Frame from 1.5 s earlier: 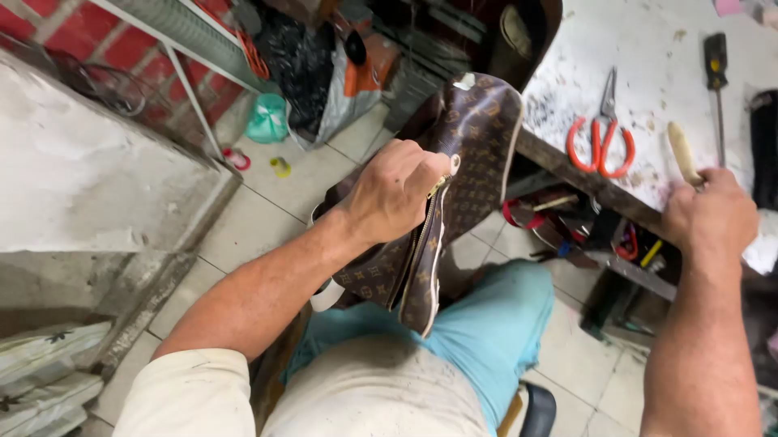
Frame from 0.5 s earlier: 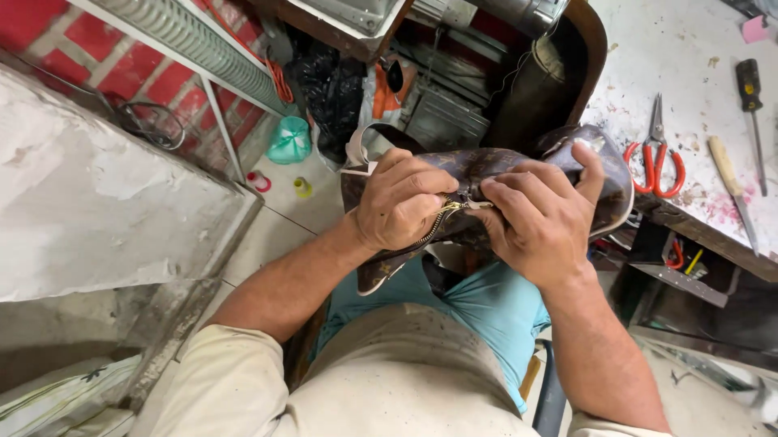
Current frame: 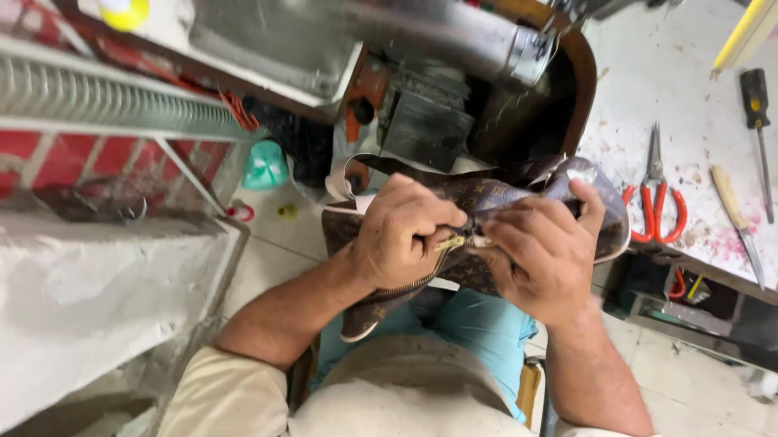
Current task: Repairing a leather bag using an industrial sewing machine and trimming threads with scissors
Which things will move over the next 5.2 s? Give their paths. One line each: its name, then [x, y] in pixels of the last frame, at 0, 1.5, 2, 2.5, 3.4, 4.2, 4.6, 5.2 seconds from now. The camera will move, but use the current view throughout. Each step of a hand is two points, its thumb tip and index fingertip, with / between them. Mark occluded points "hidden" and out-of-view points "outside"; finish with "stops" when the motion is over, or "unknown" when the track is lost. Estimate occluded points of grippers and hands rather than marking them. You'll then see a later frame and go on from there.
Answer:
brown monogram leather bag: [477, 218] [517, 146] [518, 119] [528, 106] [496, 143] [508, 142] [509, 146] [507, 150]
left hand: [449, 230]/[456, 224] [487, 148]/[467, 168] [493, 105]/[479, 121] [510, 92]/[498, 108] [440, 247]/[434, 209] [491, 166]/[491, 166] [485, 166]/[488, 164] [487, 174]/[487, 174]
right hand: [474, 240]/[486, 234] [486, 181]/[526, 168] [495, 149]/[524, 144] [514, 132]/[541, 127] [489, 178]/[505, 180] [500, 182]/[498, 180] [490, 185]/[495, 185] [493, 182]/[488, 181]

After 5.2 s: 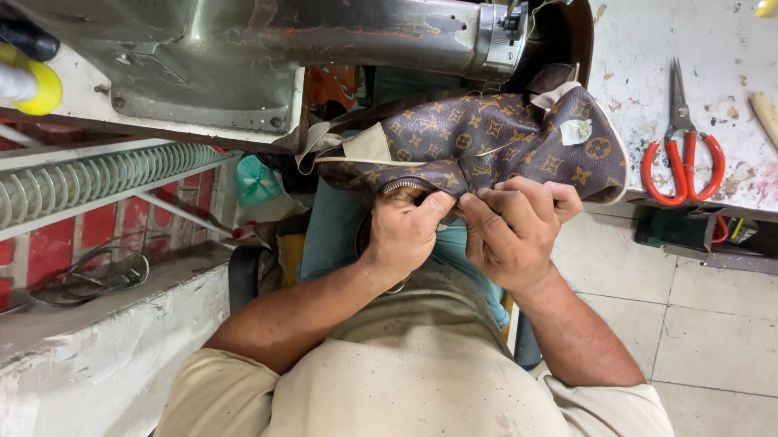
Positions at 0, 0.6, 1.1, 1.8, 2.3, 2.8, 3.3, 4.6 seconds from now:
brown monogram leather bag: [472, 152] [469, 145] [464, 145] [462, 148] [506, 306] [513, 290] [533, 239] [540, 213]
left hand: [457, 185]/[458, 180] [449, 178]/[449, 178] [443, 170]/[444, 159] [445, 171]/[449, 163] [458, 322]/[481, 313] [476, 259]/[476, 247] [487, 208]/[492, 190] [522, 163]/[519, 149]
right hand: [465, 204]/[458, 203] [465, 198]/[455, 197] [461, 193]/[464, 189] [521, 195]/[575, 123] [573, 289]/[550, 209] [521, 204]/[521, 192] [521, 15]/[520, 8] [563, 118]/[562, 95]

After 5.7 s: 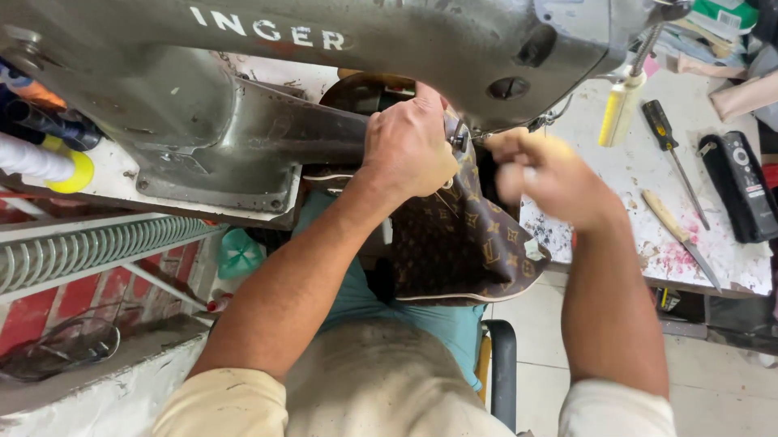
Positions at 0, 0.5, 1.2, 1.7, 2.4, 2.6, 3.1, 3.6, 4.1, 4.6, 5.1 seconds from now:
brown monogram leather bag: [452, 231] [453, 220] [450, 208] [456, 212] [452, 215] [452, 215] [464, 218] [481, 221] [481, 223] [468, 229] [451, 226]
left hand: [435, 146]/[435, 107] [449, 144]/[447, 140] [448, 164]/[449, 131] [455, 160]/[446, 138] [427, 138]/[426, 147] [434, 134]/[436, 144] [440, 173]/[440, 147] [433, 170]/[431, 139] [439, 172]/[433, 131] [442, 175]/[440, 120] [436, 170]/[433, 123]
right hand: [496, 175]/[491, 149] [505, 209]/[480, 169] [503, 180]/[489, 155] [496, 194]/[490, 148] [461, 157]/[473, 146] [460, 152]/[477, 148] [478, 152]/[480, 145] [475, 148]/[470, 134] [472, 148]/[473, 126] [466, 146]/[469, 132] [486, 140]/[494, 151]

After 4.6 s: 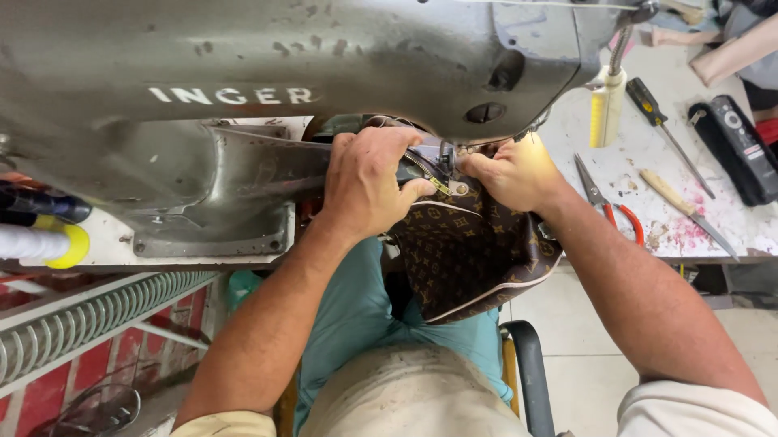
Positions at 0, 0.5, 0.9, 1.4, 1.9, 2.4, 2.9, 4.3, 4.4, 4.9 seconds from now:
brown monogram leather bag: [468, 243] [450, 242] [449, 239] [457, 234] [454, 223] [446, 226] [441, 230] [437, 228] [445, 223] [469, 218]
left hand: [433, 192]/[421, 139] [426, 188]/[415, 143] [429, 190]/[419, 146] [431, 190]/[423, 149] [432, 185]/[425, 153] [430, 183]/[428, 163] [427, 161]/[431, 149] [423, 148]/[423, 170] [426, 155]/[423, 169] [430, 153]/[424, 164]
right hand: [452, 160]/[452, 145] [471, 149]/[481, 158] [551, 242]/[540, 245] [509, 274]/[542, 227] [488, 166]/[500, 158] [470, 186]/[463, 171] [466, 190]/[463, 162] [476, 173]/[466, 176] [472, 185]/[474, 184] [603, 238]/[604, 223]

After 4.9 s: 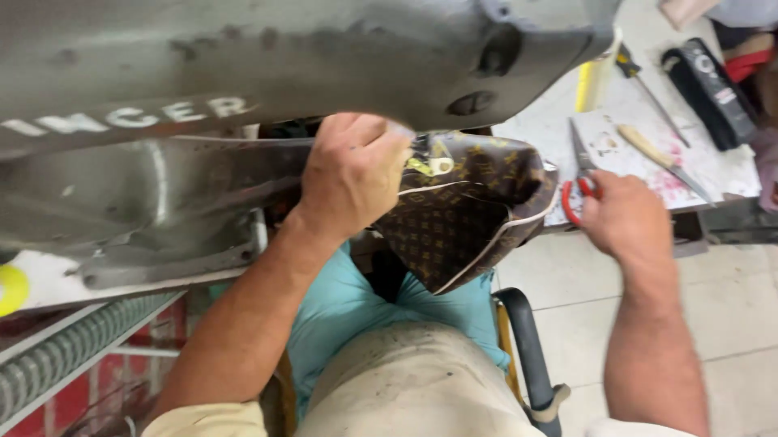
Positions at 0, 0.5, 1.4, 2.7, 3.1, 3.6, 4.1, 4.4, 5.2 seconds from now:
brown monogram leather bag: [456, 209] [443, 219] [437, 214] [446, 208] [443, 209] [444, 209] [444, 207] [451, 211] [453, 207]
red-handled scissors: [586, 176] [501, 247] [471, 216] [473, 211] [476, 216] [481, 214] [479, 214] [480, 212] [587, 136]
left hand: [405, 141]/[400, 154] [392, 146]/[381, 164] [390, 148]/[401, 149] [394, 162]/[411, 146] [399, 168]/[410, 148] [400, 159]/[409, 148] [403, 158]/[415, 151] [394, 166]/[419, 156] [387, 171]/[412, 153]
right hand: [590, 202]/[590, 185] [504, 281]/[507, 232] [488, 261]/[479, 211] [480, 252]/[481, 209] [484, 254]/[486, 214] [502, 268]/[489, 215] [493, 257]/[490, 213] [491, 251]/[491, 211] [608, 129]/[613, 129]

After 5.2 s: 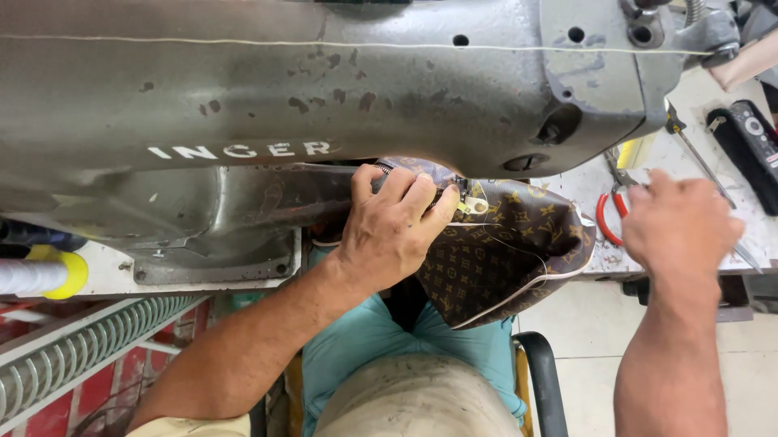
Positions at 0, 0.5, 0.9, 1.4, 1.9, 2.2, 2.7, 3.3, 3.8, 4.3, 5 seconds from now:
brown monogram leather bag: [486, 249] [470, 250] [474, 256] [474, 256] [483, 252] [479, 253] [480, 252] [497, 241] [496, 254] [485, 252] [479, 246]
red-handled scissors: [622, 192] [633, 192] [633, 192] [633, 192] [633, 192] [633, 192] [633, 192] [633, 192] [650, 221] [541, 274] [528, 250]
left hand: [427, 207]/[452, 194] [429, 210]/[455, 191] [435, 206]/[454, 190] [445, 205]/[455, 192] [456, 200]/[455, 195] [451, 203]/[453, 190] [454, 205]/[455, 190] [453, 201]/[453, 190] [453, 208]/[455, 198] [455, 212]/[450, 196] [455, 215]/[451, 177]
right hand: [644, 187]/[649, 188] [486, 185]/[510, 186] [487, 173]/[512, 174] [489, 165]/[523, 181] [497, 172]/[517, 169] [484, 164]/[506, 166] [479, 168]/[489, 160] [629, 226]/[661, 210] [659, 267]/[659, 231] [538, 295]/[548, 267] [536, 281]/[541, 252]

